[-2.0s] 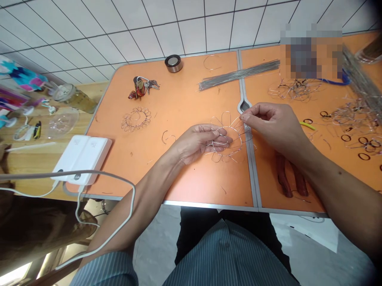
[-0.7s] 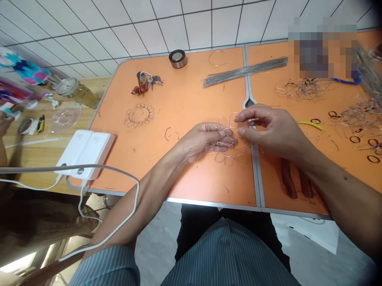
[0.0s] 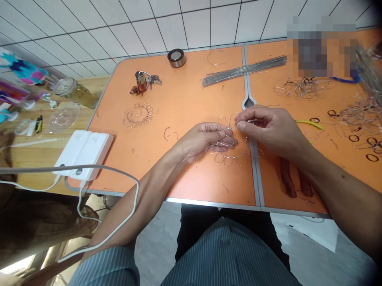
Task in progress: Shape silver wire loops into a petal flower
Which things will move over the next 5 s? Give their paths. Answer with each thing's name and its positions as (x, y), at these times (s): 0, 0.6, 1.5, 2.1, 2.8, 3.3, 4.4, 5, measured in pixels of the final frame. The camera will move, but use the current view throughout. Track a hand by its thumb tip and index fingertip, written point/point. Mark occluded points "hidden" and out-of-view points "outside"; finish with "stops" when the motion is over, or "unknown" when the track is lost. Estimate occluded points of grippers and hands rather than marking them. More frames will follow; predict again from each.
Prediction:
left hand: (231, 133)/(232, 135) (227, 130)/(229, 131) (219, 119)/(226, 125) (227, 128)/(230, 131) (232, 130)/(233, 136) (233, 132)/(233, 137) (228, 129)/(229, 133) (229, 129)/(231, 135)
right hand: (236, 126)/(238, 128) (240, 119)/(243, 122) (245, 118)/(245, 122) (242, 121)/(237, 119) (239, 122)/(240, 124) (242, 123)/(245, 127) (237, 130)/(237, 132) (232, 131)/(235, 132)

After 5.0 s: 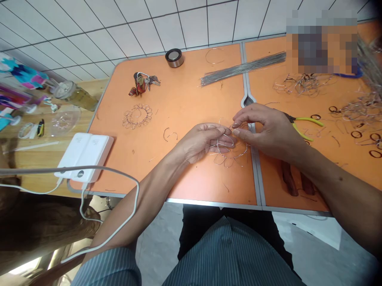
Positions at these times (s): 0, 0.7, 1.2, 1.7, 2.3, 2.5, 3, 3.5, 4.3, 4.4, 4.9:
silver wire flower with looped petals: (232, 142) (231, 141) (232, 141) (231, 142) (229, 135) (229, 134) (229, 137) (229, 137) (229, 138) stops
left hand: (229, 128)/(230, 134) (229, 126)/(230, 132) (229, 127)/(231, 132) (228, 127)/(230, 132) (222, 121)/(225, 126) (221, 121)/(224, 125) (221, 123)/(226, 127) (220, 123)/(226, 127) (222, 124)/(226, 128) (222, 124)/(227, 128) (225, 126)/(229, 130)
right hand: (231, 130)/(234, 131) (236, 123)/(236, 131) (238, 122)/(239, 130) (237, 123)/(238, 130) (248, 115)/(245, 117) (249, 113)/(244, 117) (247, 117)/(243, 120) (243, 119)/(243, 123) (242, 120)/(243, 125) (241, 121)/(243, 124) (237, 123)/(240, 124)

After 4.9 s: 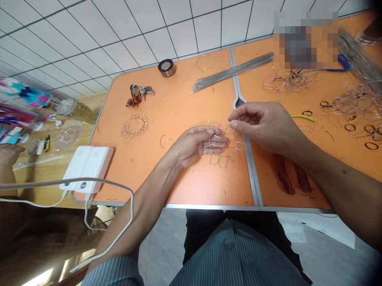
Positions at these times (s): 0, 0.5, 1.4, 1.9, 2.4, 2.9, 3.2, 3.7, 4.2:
silver wire flower with looped petals: (223, 143) (224, 143) (215, 127) (215, 128) (218, 129) (217, 128) (217, 127) (218, 130) (223, 134)
left hand: (217, 129)/(222, 133) (218, 129)/(222, 133) (202, 118)/(207, 117) (204, 120)/(211, 121) (206, 120)/(211, 121) (205, 120)/(211, 121) (204, 120)/(210, 121) (207, 122)/(212, 122) (207, 115)/(223, 134)
right hand: (227, 126)/(231, 126) (228, 126)/(231, 129) (239, 106)/(237, 117) (237, 106)/(229, 117) (232, 99)/(225, 120) (230, 113)/(227, 116) (231, 127)/(228, 116) (228, 130)/(228, 119) (232, 126)/(230, 115)

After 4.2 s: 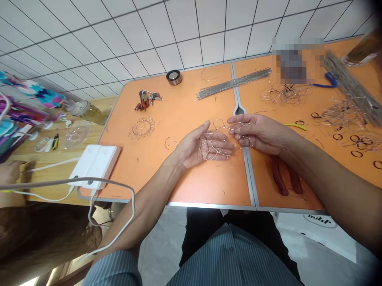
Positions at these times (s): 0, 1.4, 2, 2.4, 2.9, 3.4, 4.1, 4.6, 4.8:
silver wire flower with looped petals: (223, 138) (215, 98) (217, 114) (214, 109) (211, 108) (214, 112) (216, 122) stops
left hand: (209, 121)/(223, 138) (197, 81)/(209, 75) (203, 99)/(219, 93) (198, 98)/(214, 94) (198, 96)/(214, 92) (204, 100)/(219, 97) (205, 108)/(218, 104) (205, 111)/(217, 108) (205, 110)/(218, 107)
right hand: (231, 131)/(230, 122) (223, 78)/(233, 84) (221, 98)/(230, 103) (238, 99)/(240, 93) (228, 114)/(230, 107) (224, 116)/(232, 111) (230, 116)/(227, 118) (232, 117)/(229, 121) (232, 116)/(229, 120)

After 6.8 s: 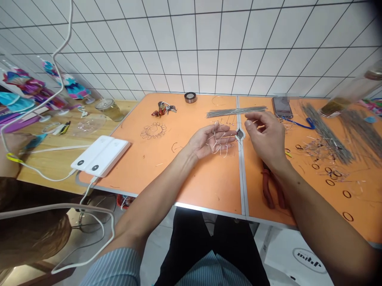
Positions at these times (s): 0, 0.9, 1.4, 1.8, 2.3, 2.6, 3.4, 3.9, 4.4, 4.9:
silver wire flower with looped petals: (224, 137) (223, 140) (222, 142) (227, 146) stops
left hand: (219, 123)/(227, 128) (222, 126)/(231, 132) (221, 127)/(229, 128) (222, 130)/(228, 133) (225, 129)/(230, 133) (224, 129)/(229, 134) (224, 131)/(229, 134) (225, 132)/(229, 136) (225, 134)/(227, 137) (223, 129)/(223, 132)
right hand: (248, 122)/(243, 118) (241, 127)/(237, 128) (250, 118)/(246, 120) (238, 129)/(235, 132) (237, 133)/(236, 132) (241, 127)/(237, 130) (232, 131)/(236, 134) (232, 131)/(236, 137) (229, 136)/(235, 137) (231, 134)/(237, 136)

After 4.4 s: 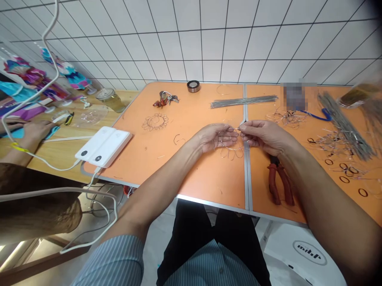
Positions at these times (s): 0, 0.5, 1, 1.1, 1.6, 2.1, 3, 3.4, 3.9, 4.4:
silver wire flower with looped petals: (231, 141) (233, 139) (234, 134) (234, 135) (233, 134) (232, 133) (231, 132) (230, 133) (226, 128) (231, 136)
left hand: (230, 126)/(232, 129) (228, 120)/(228, 124) (234, 127)/(231, 116) (233, 127)/(229, 118) (232, 129)/(232, 126) (231, 128)/(231, 125) (230, 125)/(233, 124) (229, 123)/(232, 124) (227, 120)/(229, 120) (233, 129)/(238, 130)
right hand: (235, 128)/(240, 129) (236, 126)/(243, 128) (242, 123)/(246, 122) (242, 122)/(246, 122) (245, 123)/(247, 121) (244, 123)/(245, 123) (239, 123)/(244, 124) (237, 123)/(244, 124) (248, 120)/(245, 116) (246, 119)/(242, 117)

